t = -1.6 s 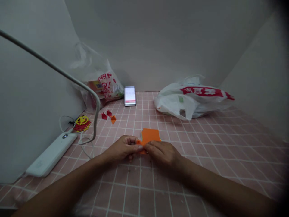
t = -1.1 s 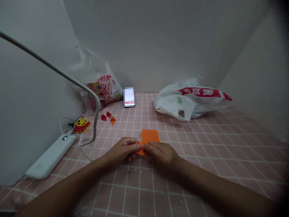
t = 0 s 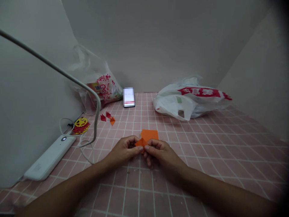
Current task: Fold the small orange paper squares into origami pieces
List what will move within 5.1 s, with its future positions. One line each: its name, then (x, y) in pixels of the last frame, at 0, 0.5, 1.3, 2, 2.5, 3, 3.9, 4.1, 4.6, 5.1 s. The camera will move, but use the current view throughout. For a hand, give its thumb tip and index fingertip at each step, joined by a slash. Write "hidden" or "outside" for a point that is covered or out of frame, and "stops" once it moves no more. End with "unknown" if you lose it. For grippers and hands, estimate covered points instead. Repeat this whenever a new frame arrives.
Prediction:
left hand: (145, 148)/(141, 149) (144, 153)/(142, 152) (144, 147)/(139, 139) (141, 147)/(141, 146) (142, 147)/(139, 147) (143, 146)/(139, 147) (141, 146)/(137, 147) (141, 146)/(137, 147) (143, 147)/(135, 141) (141, 144)/(139, 144)
right hand: (143, 146)/(147, 151) (144, 146)/(148, 150) (145, 144)/(149, 149) (147, 142)/(150, 148) (147, 143)/(149, 149) (148, 141)/(151, 148) (142, 146)/(145, 148) (143, 146)/(148, 150) (144, 145)/(149, 149) (145, 144)/(150, 150)

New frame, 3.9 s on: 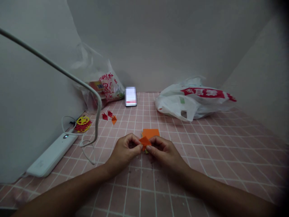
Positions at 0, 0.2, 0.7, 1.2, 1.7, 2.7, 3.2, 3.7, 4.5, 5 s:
folded orange origami paper: (145, 142) (145, 143) (145, 142) (146, 140) (146, 143) (145, 144) (146, 144) (146, 148) stops
left hand: (143, 146)/(139, 147) (143, 146)/(139, 147) (145, 146)/(138, 141) (143, 143)/(141, 144) (145, 146)/(141, 146) (147, 145)/(142, 149) (146, 146)/(143, 141) (147, 147)/(143, 147) stops
right hand: (145, 146)/(147, 147) (145, 145)/(150, 150) (147, 145)/(151, 149) (148, 144)/(152, 149) (148, 144)/(151, 150) (147, 144)/(150, 150) (147, 144)/(149, 140) (148, 145)/(147, 146) (147, 148)/(146, 145) (149, 147)/(148, 146)

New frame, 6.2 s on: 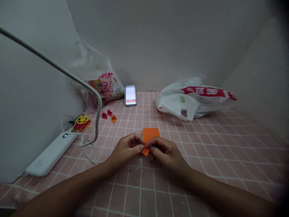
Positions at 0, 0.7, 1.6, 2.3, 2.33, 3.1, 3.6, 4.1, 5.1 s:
left hand: (146, 147)/(144, 145) (144, 146)/(144, 144) (145, 143)/(144, 141) (145, 143)/(144, 140) (145, 143)/(144, 141) (145, 141)/(143, 144) (146, 145)/(143, 146) (146, 144)/(145, 142) (146, 148)/(144, 149)
right hand: (150, 148)/(147, 149) (147, 145)/(148, 142) (149, 144)/(148, 143) (150, 145)/(147, 143) (150, 145)/(147, 143) (149, 146)/(150, 146) (147, 145)/(148, 143) (148, 145)/(149, 143) (149, 144)/(153, 145)

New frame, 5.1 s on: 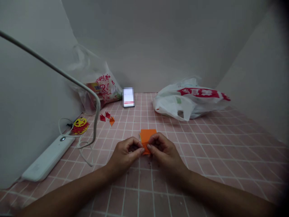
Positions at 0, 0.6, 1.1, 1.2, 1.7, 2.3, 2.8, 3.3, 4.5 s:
left hand: (144, 149)/(142, 150) (144, 149)/(141, 150) (144, 148)/(141, 149) (143, 147)/(142, 146) (143, 147)/(141, 147) (141, 147)/(142, 143) (142, 147)/(141, 145) (141, 146)/(142, 144) (141, 148)/(141, 149)
right hand: (147, 145)/(151, 146) (148, 147)/(151, 148) (145, 148)/(149, 148) (144, 147)/(149, 147) (144, 147)/(144, 143) (145, 145)/(145, 143) (144, 147)/(144, 144) (144, 148)/(145, 145) (142, 153)/(145, 141)

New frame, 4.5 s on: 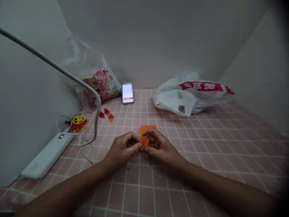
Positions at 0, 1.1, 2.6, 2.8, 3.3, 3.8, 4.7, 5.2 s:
folded orange origami paper: (144, 143) (141, 143) (143, 149) (144, 148) (143, 150) (143, 148) (143, 148) (145, 141)
left hand: (141, 144)/(140, 145) (142, 144)/(141, 136) (139, 147)/(143, 148) (139, 146)/(142, 147) (140, 147)/(143, 148) (141, 144)/(141, 144) (142, 144)/(141, 139) (144, 145)/(141, 141)
right hand: (142, 149)/(145, 137) (144, 146)/(143, 138) (143, 145)/(145, 138) (145, 143)/(145, 137) (144, 144)/(145, 138) (145, 144)/(149, 139) (143, 145)/(145, 139) (146, 138)/(152, 143)

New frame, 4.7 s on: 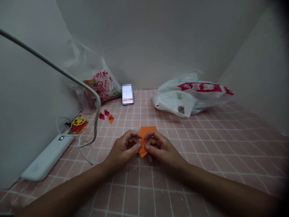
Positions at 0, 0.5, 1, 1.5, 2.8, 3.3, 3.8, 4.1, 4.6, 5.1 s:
folded orange origami paper: (143, 149) (145, 142) (144, 142) (143, 144) (142, 145) (142, 146) (141, 144) stops
left hand: (142, 145)/(141, 140) (143, 146)/(141, 142) (142, 143)/(140, 145) (141, 145)/(139, 146) (140, 144)/(137, 146) (142, 143)/(139, 136) (140, 142)/(136, 137) stops
right hand: (143, 146)/(145, 140) (145, 139)/(152, 144) (145, 140)/(152, 145) (144, 143)/(149, 147) (143, 147)/(150, 148) (143, 145)/(148, 149) (140, 148)/(145, 152) (140, 146)/(146, 152) (140, 148)/(145, 151) (141, 145)/(145, 151)

